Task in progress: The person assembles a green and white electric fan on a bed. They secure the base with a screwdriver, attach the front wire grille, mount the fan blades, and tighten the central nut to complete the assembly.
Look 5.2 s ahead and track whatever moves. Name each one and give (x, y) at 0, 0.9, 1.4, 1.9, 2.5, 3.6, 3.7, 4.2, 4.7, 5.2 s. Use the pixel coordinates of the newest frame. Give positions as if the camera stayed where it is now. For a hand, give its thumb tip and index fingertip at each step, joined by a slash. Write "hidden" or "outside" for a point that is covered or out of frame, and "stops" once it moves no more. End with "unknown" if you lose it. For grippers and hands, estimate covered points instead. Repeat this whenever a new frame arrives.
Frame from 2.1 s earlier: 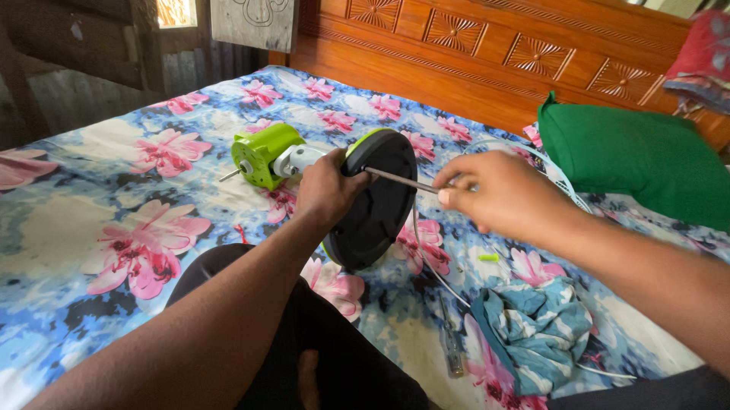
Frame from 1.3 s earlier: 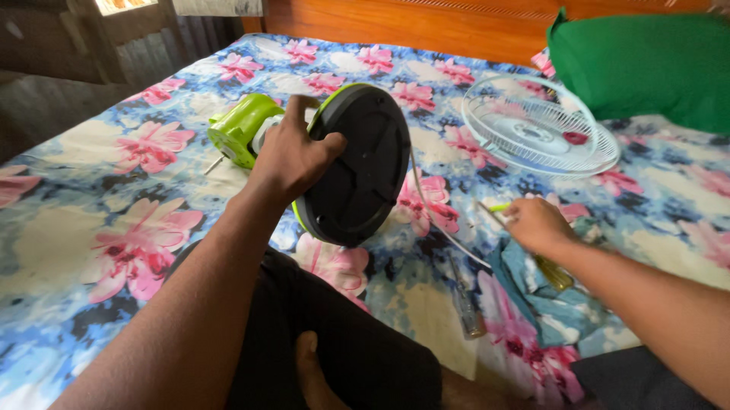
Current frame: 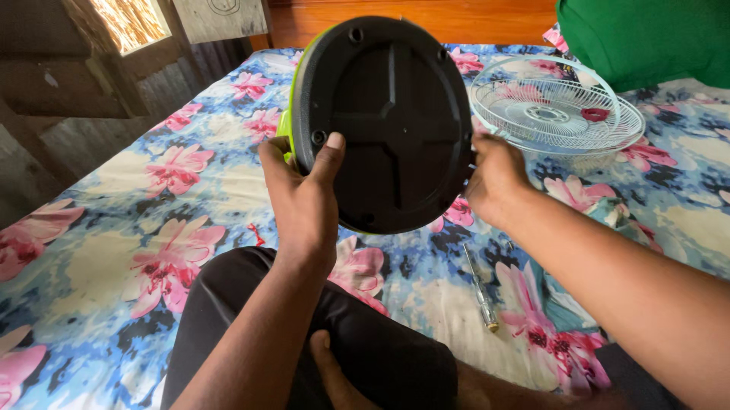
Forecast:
green and white fan body with black base: (382, 125) (320, 115) (310, 117) (327, 116) (332, 114) (340, 103) (342, 101) (338, 101) (340, 103) (375, 123)
small silver screw: hidden hidden hidden hidden hidden (262, 5) (266, 7) (261, 6) (259, 6) (316, 23)
left hand: (332, 141)/(302, 145) (233, 107)/(213, 106) (211, 113)/(201, 115) (245, 41)/(220, 42) (260, 56)/(231, 39) (273, 38)/(257, 33) (271, 35)/(256, 31) (270, 37)/(255, 27) (272, 38)/(255, 29) (326, 53)/(318, 61)
right hand: (472, 136)/(458, 135) (444, 94)/(442, 93) (431, 91)/(433, 93) (441, 92)/(440, 93) (445, 94)/(445, 97) outside (268, 3)/(267, 1) (267, 0)/outside outside (511, 91)/(514, 97)

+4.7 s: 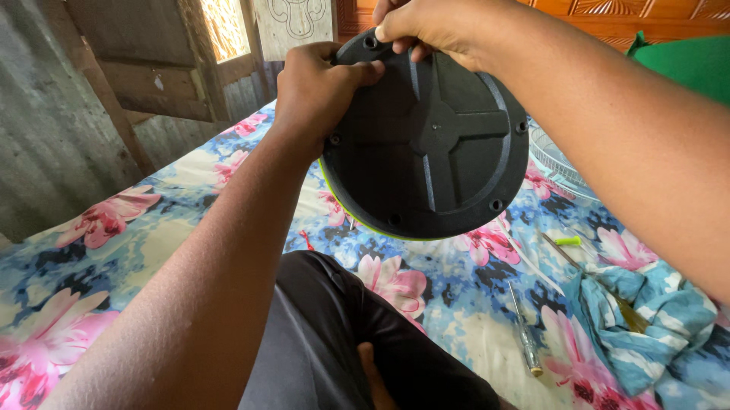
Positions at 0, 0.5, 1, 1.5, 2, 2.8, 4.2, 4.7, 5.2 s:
green and white fan body with black base: (424, 131) (456, 153) (488, 192) (488, 190) (496, 194) (507, 219) (446, 191) stops
yellow-handled screwdriver: (608, 293) (608, 293) (607, 292) (629, 264) outside (701, 203) (695, 246) (690, 243) (702, 246)
small silver screw: (371, 42) (419, 61) hidden hidden hidden hidden hidden hidden hidden
left hand: (378, 69)/(360, 60) (425, 87)/(411, 92) (497, 139)/(458, 131) (498, 127)/(455, 128) (508, 129)/(465, 133) (528, 158)/(490, 154) (537, 200)/(497, 170) (529, 205)/(502, 162) (562, 204)/(565, 185)
right hand: (378, 33)/(380, 29) (586, 138)/(587, 144) (608, 287)/(609, 292) (622, 255)/(635, 268) outside (717, 229)/(696, 198) (720, 237)/(685, 260) (714, 227)/(691, 261) outside/(674, 245)

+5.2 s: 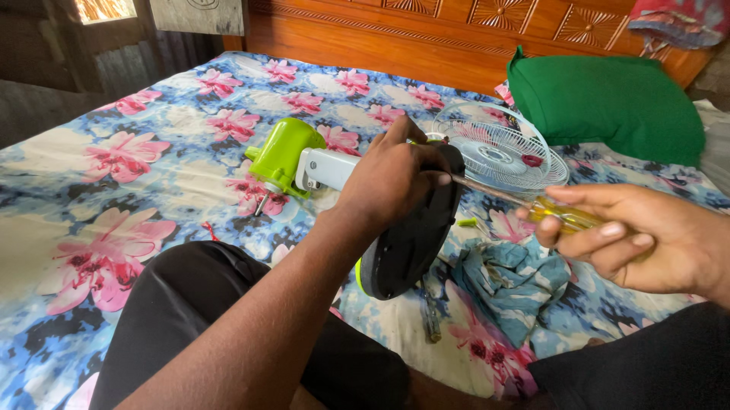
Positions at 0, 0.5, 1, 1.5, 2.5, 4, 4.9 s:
green and white fan body with black base: (342, 171) (340, 173) (338, 170) (335, 172) (335, 170) (377, 169) (353, 214)
yellow-handled screwdriver: (538, 208) (538, 210) (535, 205) (535, 200) (555, 233) (515, 305) (515, 305)
left hand: (446, 181)/(448, 164) (435, 175)/(440, 163) (432, 183)/(435, 166) (422, 190)/(438, 159) (413, 188)/(407, 124) (379, 203)/(366, 150) (344, 199)/(312, 175)
right hand: (562, 184)/(527, 213) (564, 203)/(538, 223) (565, 199)/(538, 228) (551, 200)/(533, 213) (533, 229)/(522, 229) (428, 218)/(446, 181) (452, 257)/(450, 236)

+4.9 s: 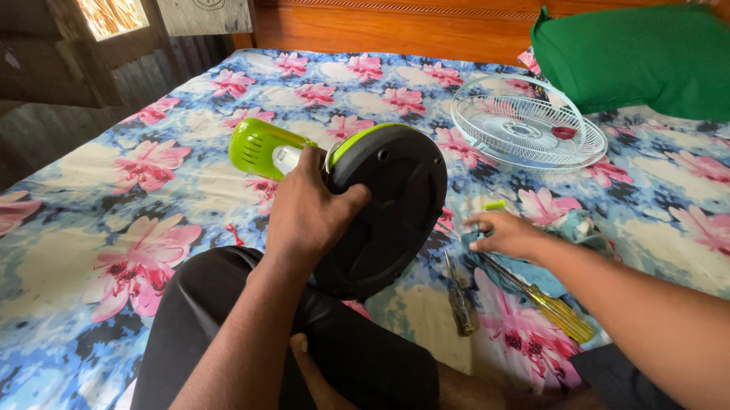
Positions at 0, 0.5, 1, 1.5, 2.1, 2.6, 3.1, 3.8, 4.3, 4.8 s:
green and white fan body with black base: (371, 205) (370, 192) (368, 207) (371, 205) (364, 205) (350, 135) (334, 100) (327, 127) (311, 118) (316, 126)
blue and white cloth: (545, 262) (573, 249) (526, 258) stops
small silver screw: hidden (508, 252) (500, 252) hidden hidden hidden hidden (423, 106) (408, 114) hidden
left hand: (361, 190)/(326, 167) (355, 177)/(314, 157) (371, 188)/(337, 169) (376, 181)/(337, 175) (339, 229)/(319, 182) (291, 151)/(261, 130) (261, 77)/(256, 76) (255, 151)/(238, 136) (233, 145)/(224, 133) (238, 146)/(228, 134)
right hand: (479, 241)/(476, 219) (563, 203)/(565, 189) (503, 251)/(504, 249) (461, 189)/(457, 188) (467, 184)/(458, 181) (469, 182)/(463, 180) (465, 181)/(458, 181) (437, 114)/(433, 108) (418, 117)/(412, 111) (310, 31)/(310, 37)

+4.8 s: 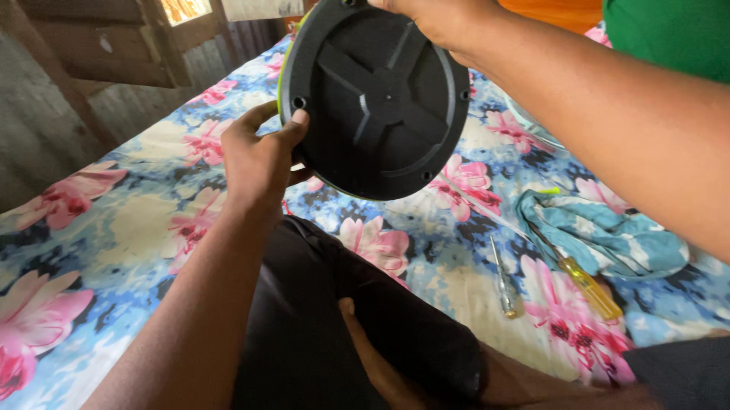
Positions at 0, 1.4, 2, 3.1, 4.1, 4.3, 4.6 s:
green and white fan body with black base: (374, 97) (370, 93) (383, 113) (485, 138) (461, 119) (442, 135) (439, 147)
small silver screw: hidden hidden hidden hidden (583, 184) (560, 148) (528, 139)
left hand: (302, 113)/(292, 104) (293, 109)/(282, 100) (312, 125)/(290, 111) (546, 230)/(564, 183) (511, 206)/(516, 150) (479, 198)/(471, 141) (458, 188)/(433, 136)
right hand: outside/(373, 6) outside (386, 12)/(385, 5) (630, 189)/(599, 175) (593, 182)/(589, 180) (573, 161)/(568, 152) (540, 147)/(533, 140)

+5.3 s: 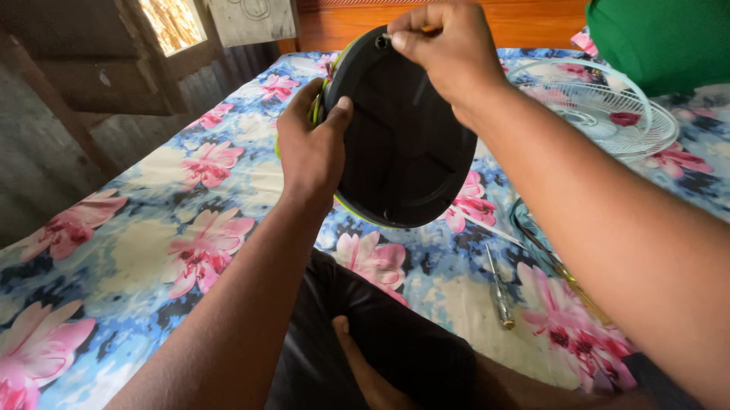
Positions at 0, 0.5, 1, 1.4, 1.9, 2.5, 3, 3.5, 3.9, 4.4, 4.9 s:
green and white fan body with black base: (394, 131) (390, 130) (390, 123) (395, 129) (407, 153) (451, 178) (447, 183) (446, 185) (445, 183) (441, 184) (436, 188)
yellow-handled screwdriver: (568, 278) (568, 278) (568, 278) (568, 278) (568, 278) (568, 278) (584, 289) (613, 163) (576, 182) (581, 152) (576, 168)
small silver screw: (386, 38) (369, 41) (365, 35) (374, 38) hidden hidden hidden hidden hidden hidden hidden
left hand: (343, 104)/(316, 84) (335, 99)/(313, 82) (332, 92)/(311, 75) (337, 98)/(319, 79) (381, 117)/(347, 102) (451, 142)/(422, 115) (438, 139)/(427, 109) (449, 146)/(428, 116) (453, 144)/(429, 116) (450, 146)/(428, 118) (444, 150)/(424, 120)
right hand: (394, 41)/(392, 35) (377, 42)/(379, 39) (388, 29)/(393, 11) (388, 33)/(394, 13) (413, 76)/(411, 47) (550, 230)/(559, 231) (567, 286)/(577, 274) (646, 172)/(617, 150) (604, 194)/(578, 165) (634, 141)/(613, 142) (624, 160)/(595, 162)

